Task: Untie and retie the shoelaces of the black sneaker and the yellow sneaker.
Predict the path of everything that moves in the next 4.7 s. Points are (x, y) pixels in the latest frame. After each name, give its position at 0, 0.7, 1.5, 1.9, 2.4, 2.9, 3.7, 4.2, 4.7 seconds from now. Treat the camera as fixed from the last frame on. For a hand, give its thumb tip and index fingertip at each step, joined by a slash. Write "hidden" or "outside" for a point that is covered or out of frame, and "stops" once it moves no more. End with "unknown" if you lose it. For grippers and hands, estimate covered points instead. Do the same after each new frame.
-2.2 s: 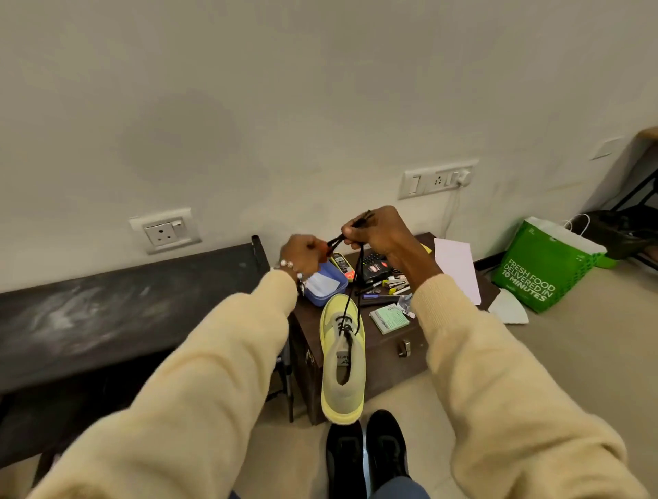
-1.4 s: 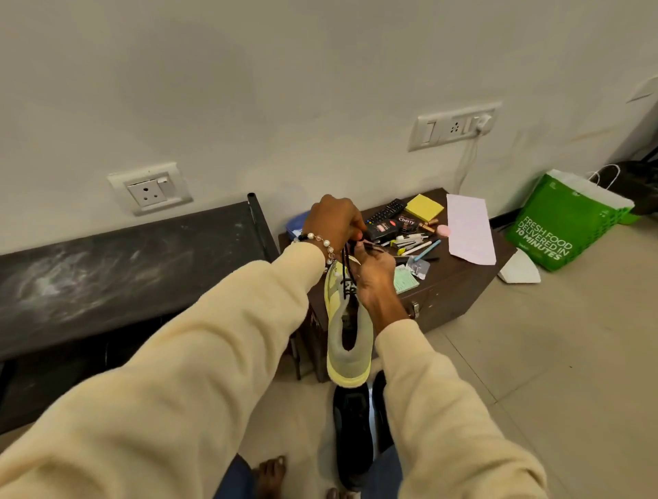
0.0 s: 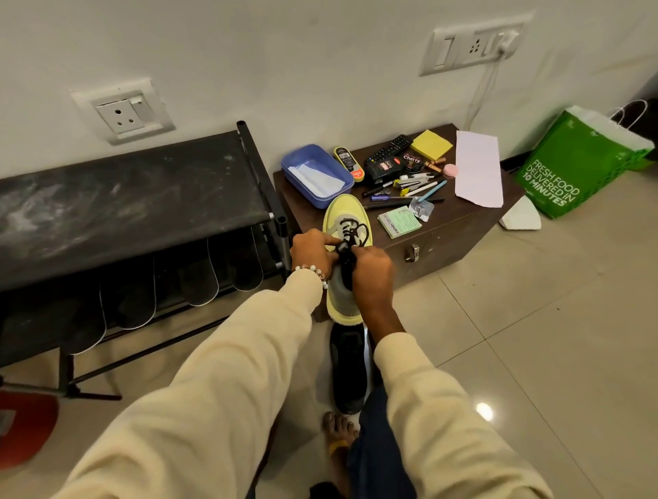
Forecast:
yellow sneaker with black laces: (345, 257) (346, 255) (347, 257) (347, 257) (347, 263) (245, 252) (2, 498) (83, 485) (78, 481)
left hand: (341, 250)/(337, 240) (340, 251)/(336, 242) (342, 254)/(338, 245) (342, 252)/(336, 243) (339, 260)/(332, 253) (242, 295)/(217, 283) outside outside outside
right hand: (352, 254)/(354, 248) (349, 270)/(346, 264) (349, 272)/(348, 265) (354, 264)/(355, 260) (357, 279)/(369, 274) (275, 307)/(279, 277) outside/(29, 484) outside/(102, 478) outside

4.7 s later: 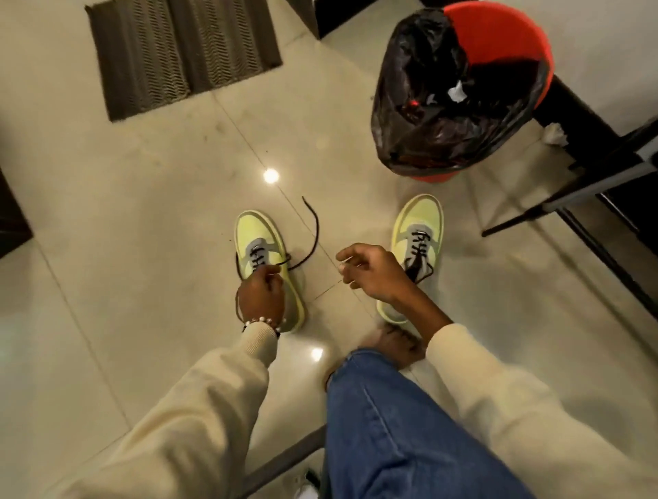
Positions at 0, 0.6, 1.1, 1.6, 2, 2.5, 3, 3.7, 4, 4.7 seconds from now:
yellow sneaker with black laces: (265, 268) (263, 269) (273, 140) hidden hidden hidden hidden hidden hidden hidden
left hand: (276, 279)/(278, 271) (263, 310)/(259, 303) (263, 237)/(263, 220) unknown
right hand: (340, 267)/(338, 261) (290, 322)/(277, 288) (326, 231)/(337, 200) unknown

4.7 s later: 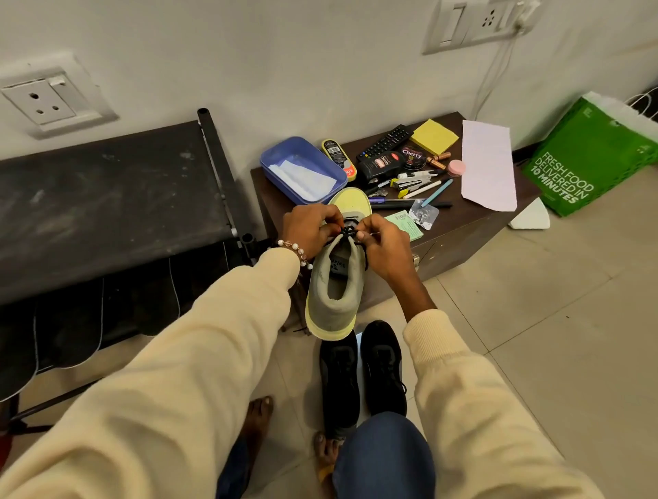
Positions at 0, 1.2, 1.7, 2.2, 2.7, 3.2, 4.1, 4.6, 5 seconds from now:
yellow sneaker with black laces: (340, 263) (340, 264) (340, 263) (339, 264) (340, 263) (340, 273) (343, 295) stops
left hand: (335, 223)/(342, 222) (324, 225)/(334, 224) (331, 220)/(333, 223) (327, 241)/(328, 239) (309, 226)/(316, 233) (329, 162)/(339, 168) outside outside outside
right hand: (360, 232)/(357, 231) (365, 232)/(361, 235) (361, 230)/(357, 234) (359, 248)/(358, 247) (385, 241)/(373, 248) (391, 167)/(382, 168) outside outside outside

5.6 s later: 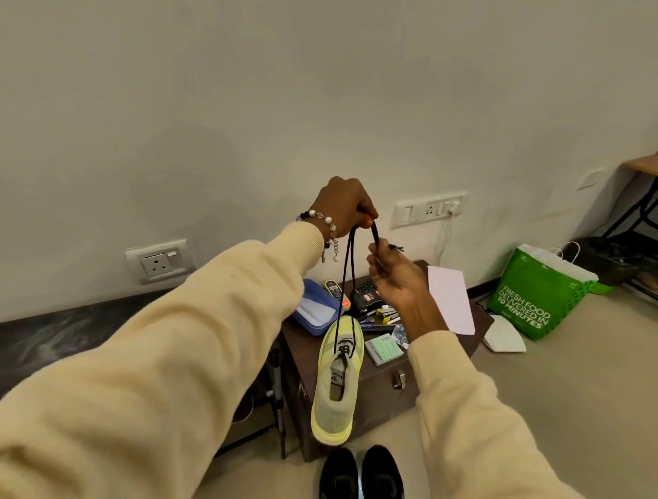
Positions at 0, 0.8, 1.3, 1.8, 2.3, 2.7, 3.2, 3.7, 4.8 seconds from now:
left hand: (368, 220)/(372, 210) (357, 283)/(364, 285) (350, 295)/(354, 291) (328, 341)/(328, 340) (332, 380)/(322, 366) (326, 376)/(322, 347) (326, 376)/(327, 361) stops
right hand: (375, 243)/(373, 245) (368, 253)/(368, 256) (359, 302)/(352, 300) (334, 318)/(328, 319) (343, 342)/(341, 344) (354, 367)/(350, 370) (331, 377)/(336, 372) (348, 359)/(341, 353) (331, 385)/(335, 382)

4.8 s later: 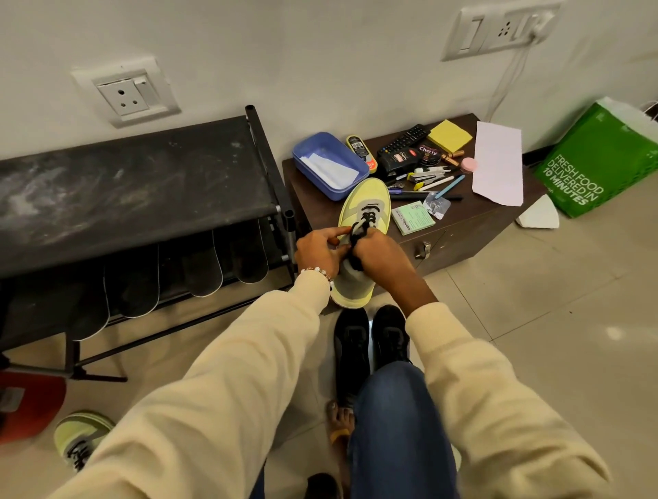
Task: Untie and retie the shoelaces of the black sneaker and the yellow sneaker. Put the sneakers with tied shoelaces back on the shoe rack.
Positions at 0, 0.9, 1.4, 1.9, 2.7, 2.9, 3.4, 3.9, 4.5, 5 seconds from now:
yellow sneaker with black laces: (360, 243) (359, 242) (360, 242) (285, 220) outside outside outside outside stops
left hand: (350, 246)/(349, 228) (349, 247)/(345, 232) (354, 258)/(344, 259) (260, 269)/(242, 253) outside outside outside (41, 495)/(51, 477) (237, 387)/(249, 376) (354, 401)/(354, 380)
right hand: (353, 253)/(357, 250) (364, 265)/(362, 270) (364, 264)/(379, 260) (301, 276)/(306, 256) outside outside outside (96, 474)/(87, 480) (336, 379)/(336, 377) (378, 398)/(387, 380)

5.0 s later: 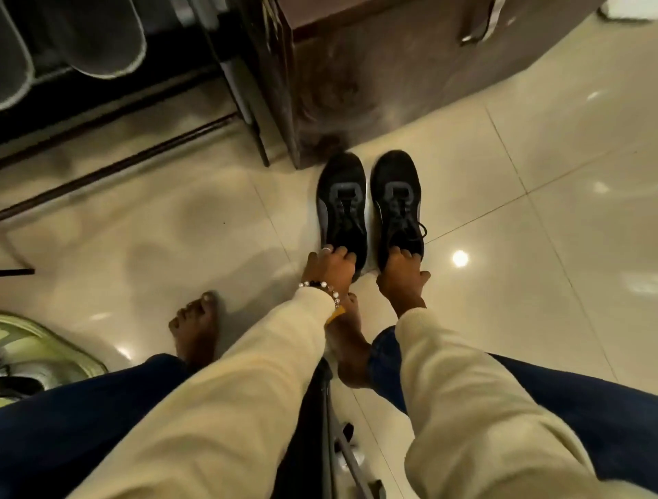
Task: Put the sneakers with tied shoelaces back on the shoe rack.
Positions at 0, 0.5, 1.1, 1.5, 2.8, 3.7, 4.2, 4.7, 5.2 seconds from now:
yellow sneaker with black laces: (41, 360) (41, 360) (41, 360) (41, 360) (41, 360) (41, 360) (41, 360) (41, 360) (22, 361)
black sneaker: (342, 214) (343, 220) (317, 220) hidden hidden hidden hidden hidden hidden
black sneaker: (398, 211) (397, 221) (473, 248) hidden hidden hidden hidden hidden hidden
left hand: (348, 282)/(348, 256) (344, 269)/(347, 254) (306, 347)/(314, 305) unknown
right hand: (380, 276)/(391, 253) (390, 266)/(392, 257) (442, 348)/(441, 318) unknown

